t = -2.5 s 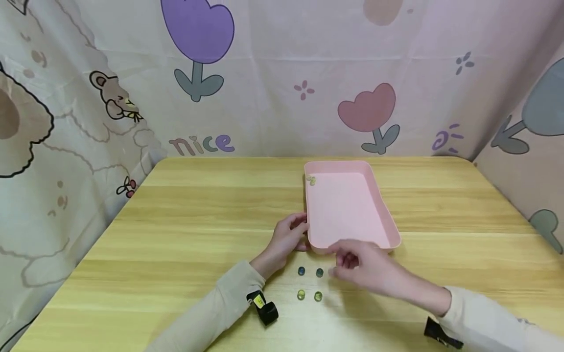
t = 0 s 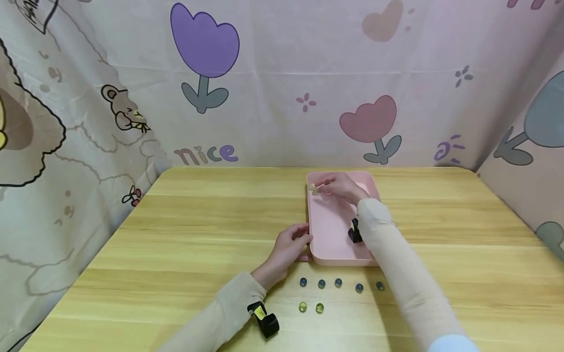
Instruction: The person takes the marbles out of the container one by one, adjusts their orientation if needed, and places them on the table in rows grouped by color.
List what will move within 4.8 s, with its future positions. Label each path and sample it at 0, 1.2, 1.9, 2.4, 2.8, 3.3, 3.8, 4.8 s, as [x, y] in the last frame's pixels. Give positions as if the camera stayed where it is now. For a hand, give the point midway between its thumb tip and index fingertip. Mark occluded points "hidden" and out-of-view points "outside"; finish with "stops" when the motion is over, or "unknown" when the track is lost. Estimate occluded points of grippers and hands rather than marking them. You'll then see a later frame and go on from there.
yellow glass marble: [311, 189] [311, 190] [311, 186] [320, 179] [328, 176] [317, 182] [319, 182] [320, 196]
right hand: [311, 189] [307, 198] [311, 190] [318, 182] [326, 178] [313, 184] [316, 185] [319, 200]

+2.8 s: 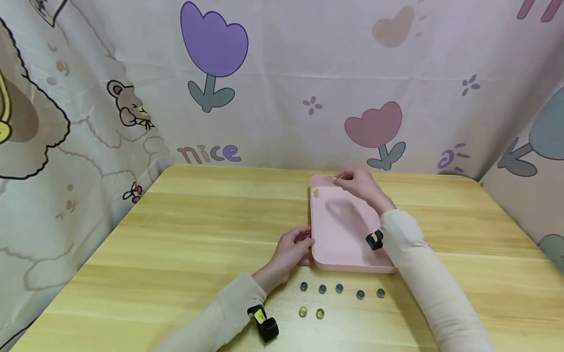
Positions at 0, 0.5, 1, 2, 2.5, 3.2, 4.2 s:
yellow glass marble: [333, 180] [322, 185] [325, 185] [327, 200] [324, 208] [335, 235] [345, 281]
right hand: [330, 182] [318, 187] [321, 188] [324, 203] [321, 212] [331, 240] [342, 285]

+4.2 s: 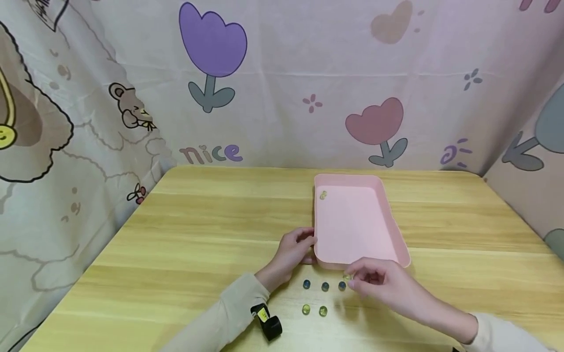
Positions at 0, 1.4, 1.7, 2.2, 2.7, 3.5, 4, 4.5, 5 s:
yellow glass marble: [347, 279] [346, 314] stops
right hand: [344, 283] [342, 322] [342, 321] [342, 321] [341, 322] [354, 328] [360, 306] [347, 243] [333, 190]

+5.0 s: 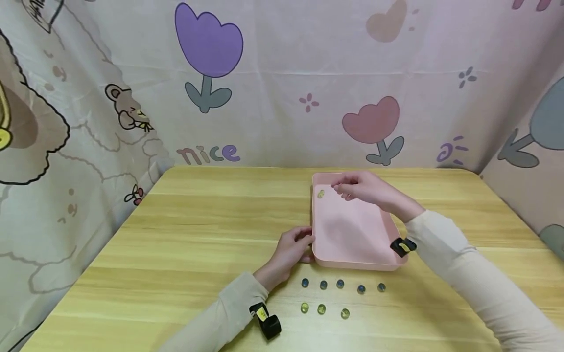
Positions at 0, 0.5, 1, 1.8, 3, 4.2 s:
yellow glass marble: [320, 196] [320, 196] [320, 196] [320, 197] [323, 189] [337, 155]
right hand: [330, 189] [320, 181] [316, 191] [316, 199] [318, 192] [333, 157]

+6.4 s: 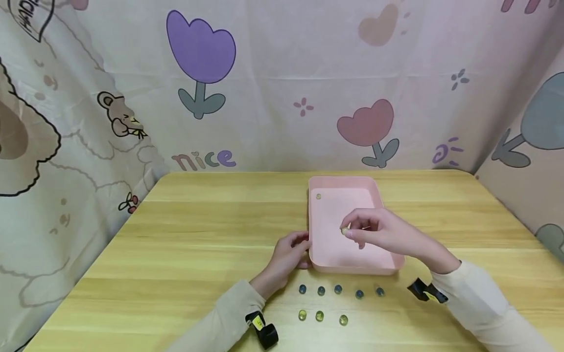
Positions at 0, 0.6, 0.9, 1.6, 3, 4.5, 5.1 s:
yellow glass marble: [345, 231] [349, 262] [354, 272] [366, 305] [366, 320] stops
right hand: [341, 235] [345, 267] [349, 278] [360, 315] [362, 326] [368, 308] [383, 217]

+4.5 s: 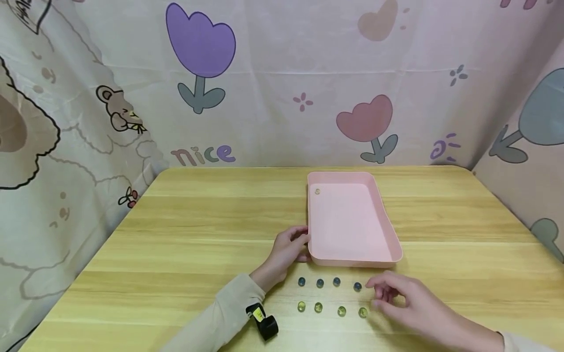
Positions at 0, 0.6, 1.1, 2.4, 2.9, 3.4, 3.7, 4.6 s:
right hand: [366, 300] [382, 211] [351, 193] [346, 187] [331, 173] [332, 175] [324, 178] [313, 188]

